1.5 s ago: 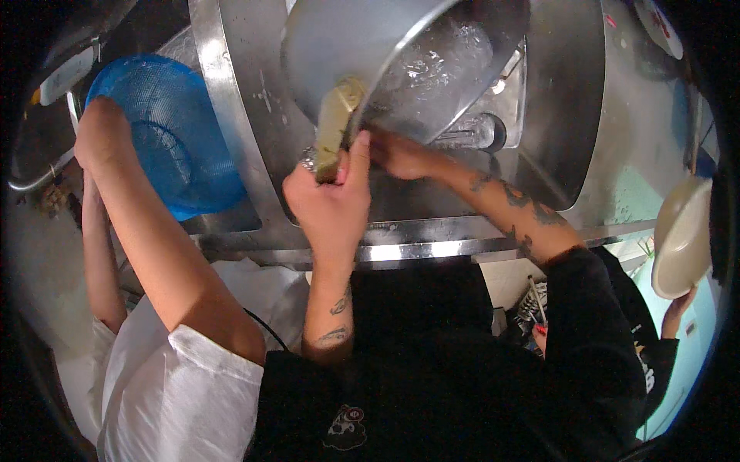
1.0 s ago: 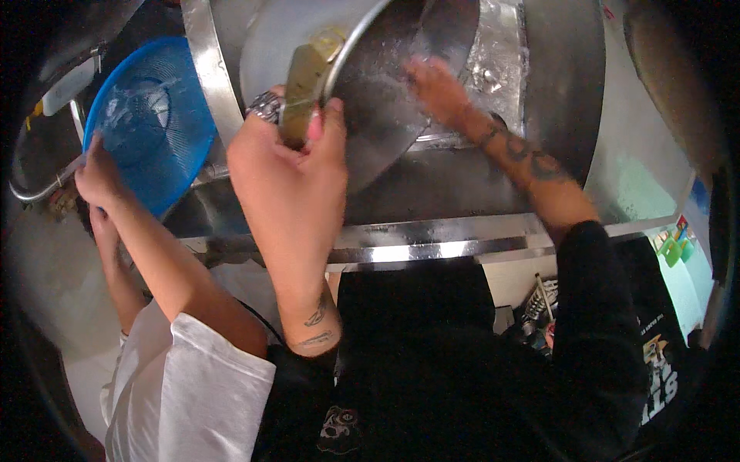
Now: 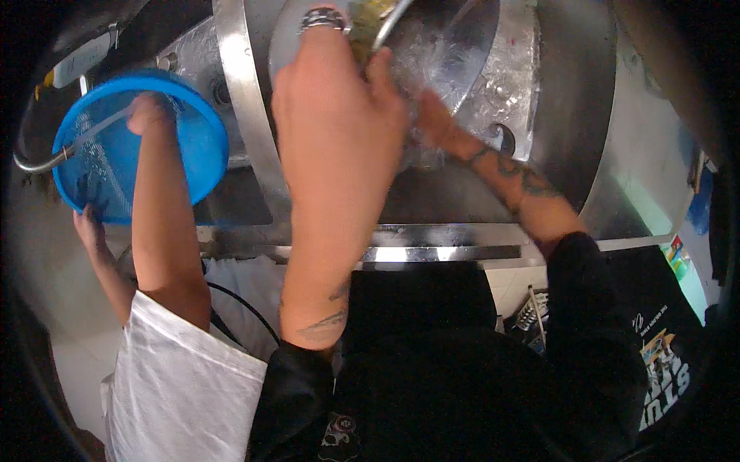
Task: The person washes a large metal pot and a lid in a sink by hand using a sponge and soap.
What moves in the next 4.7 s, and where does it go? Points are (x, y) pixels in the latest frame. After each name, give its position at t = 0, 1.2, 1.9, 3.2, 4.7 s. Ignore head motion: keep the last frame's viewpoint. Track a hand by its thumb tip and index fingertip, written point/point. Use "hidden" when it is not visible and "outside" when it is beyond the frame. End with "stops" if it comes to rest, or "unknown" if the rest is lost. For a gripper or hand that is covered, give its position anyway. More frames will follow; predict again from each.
large metal pot with brass handles: (393, 64) (418, 44) (378, 42) (375, 50) (428, 44)
left hand: (386, 56)/(347, 42) (413, 142)/(352, 118) (371, 107)/(375, 35) (346, 83)/(340, 7) (366, 121)/(325, 108)
right hand: (413, 117)/(404, 104) (424, 103)/(427, 66) (379, 130)/(363, 110) (355, 133)/(339, 111) (416, 94)/(410, 75)

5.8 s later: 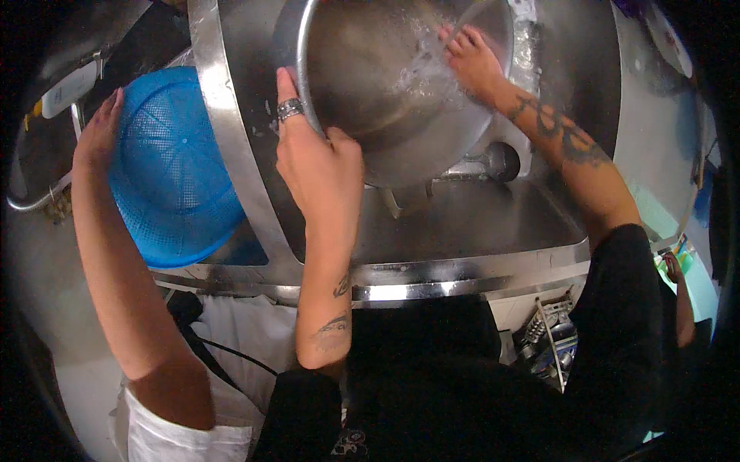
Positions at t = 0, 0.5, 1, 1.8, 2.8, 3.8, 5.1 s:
large metal pot with brass handles: (395, 79) (392, 69) (374, 83) (372, 95) (390, 94) (361, 94) (374, 88)
steel wool scrubber: hidden (384, 111) (361, 25) (320, 94) (444, 91) (287, 57) (386, 73)
left hand: (325, 137)/(276, 79) (314, 123)/(275, 73) (296, 142)/(270, 116) (304, 169)/(276, 138) (315, 169)/(283, 130) (312, 179)/(261, 148) (320, 179)/(276, 147)
right hand: (455, 52)/(447, 36) (385, 135)/(389, 110) (365, 52)/(364, 21) (253, 108)/(283, 90) (429, 138)/(437, 99) (330, 60)/(290, 38) (387, 75)/(380, 55)

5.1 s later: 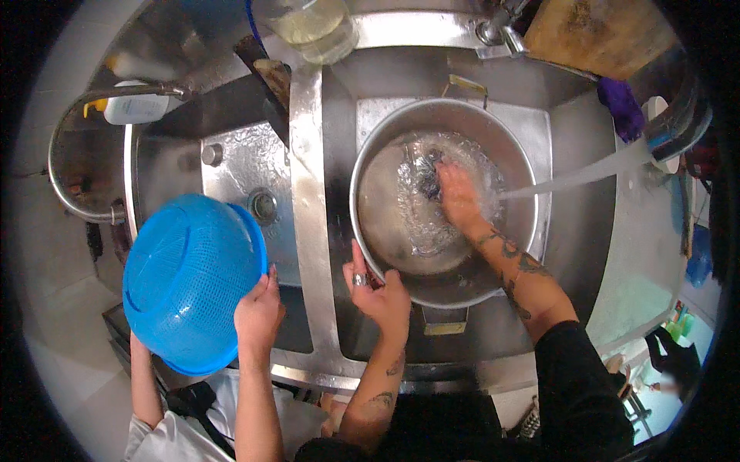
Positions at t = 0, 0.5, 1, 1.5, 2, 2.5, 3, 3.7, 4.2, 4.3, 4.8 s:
large metal pot with brass handles: (444, 202) (443, 205) (448, 205) (453, 212) (453, 212) (456, 225) (498, 222) (511, 193) (510, 154) (512, 147) (519, 184)
steel wool scrubber: (430, 176) (466, 222) (460, 214) (454, 206) (527, 119) (527, 119) hidden hidden hidden hidden hidden
left hand: (388, 274)/(355, 240) (380, 269)/(353, 241) (373, 254)/(359, 239) (337, 282)/(311, 258) (338, 278)/(305, 252) (341, 280)/(308, 253) stops
right hand: (440, 182)/(436, 163) (478, 240)/(475, 219) (418, 259)/(417, 246) (475, 196)/(473, 205) (427, 265)/(438, 252) (397, 284)/(403, 284) (559, 226)/(545, 245) (621, 240)/(599, 216) (608, 204)/(576, 177) (608, 199)/(575, 172) (606, 242)/(580, 221)

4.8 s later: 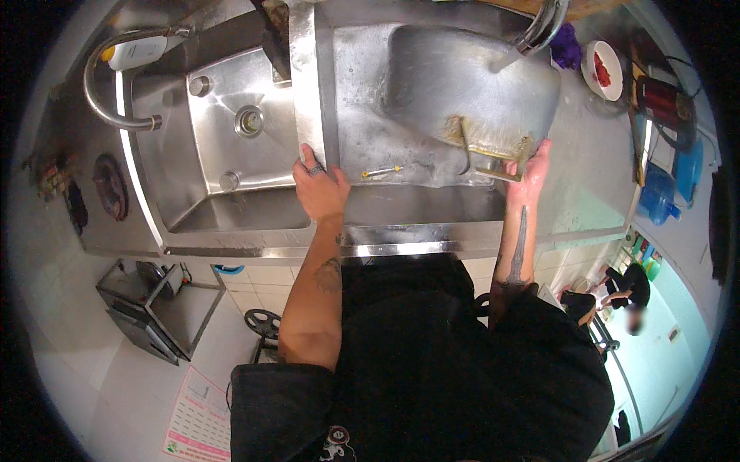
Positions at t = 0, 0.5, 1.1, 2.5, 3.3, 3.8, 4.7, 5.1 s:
large metal pot with brass handles: (472, 92) (447, 113) (455, 126) (414, 98) (460, 98) (505, 93) (453, 69) (496, 85)
left hand: (333, 168)/(303, 145) (334, 171)/(302, 146) (338, 161)/(317, 142) (368, 89)/(374, 139) (328, 107)/(337, 126) (373, 69)/(373, 86) (293, 97)/(304, 104) (355, 79)/(363, 95)
right hand: (547, 140)/(524, 123) (478, 124)/(474, 124) (495, 184)/(484, 164) (465, 77)/(486, 65) (549, 94)/(566, 102) (611, 124)/(604, 131) (573, 72)/(565, 84) (618, 99)/(612, 98)

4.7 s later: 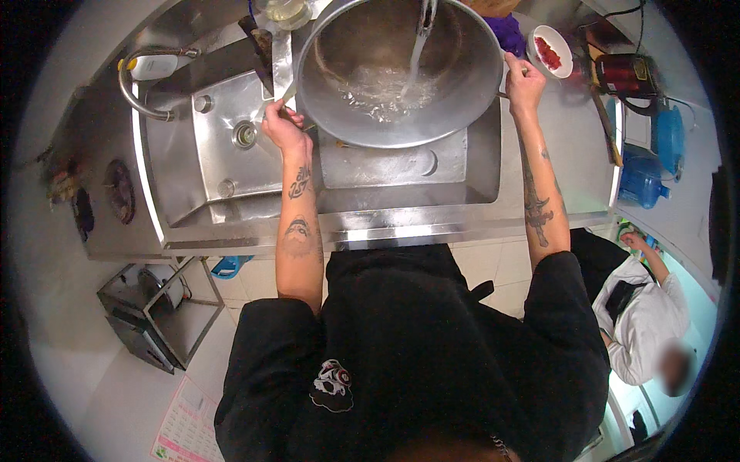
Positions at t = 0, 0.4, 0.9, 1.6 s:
large metal pot with brass handles: (400, 69) (439, 77) (436, 132) (426, 121)
left hand: (275, 100)/(283, 106) (326, 88)/(333, 100) (322, 116)/(326, 129) (314, 120)/(316, 123)
right hand: (507, 53)/(504, 66) (546, 61)/(544, 65) (529, 83)/(536, 101) (504, 54)/(511, 63)

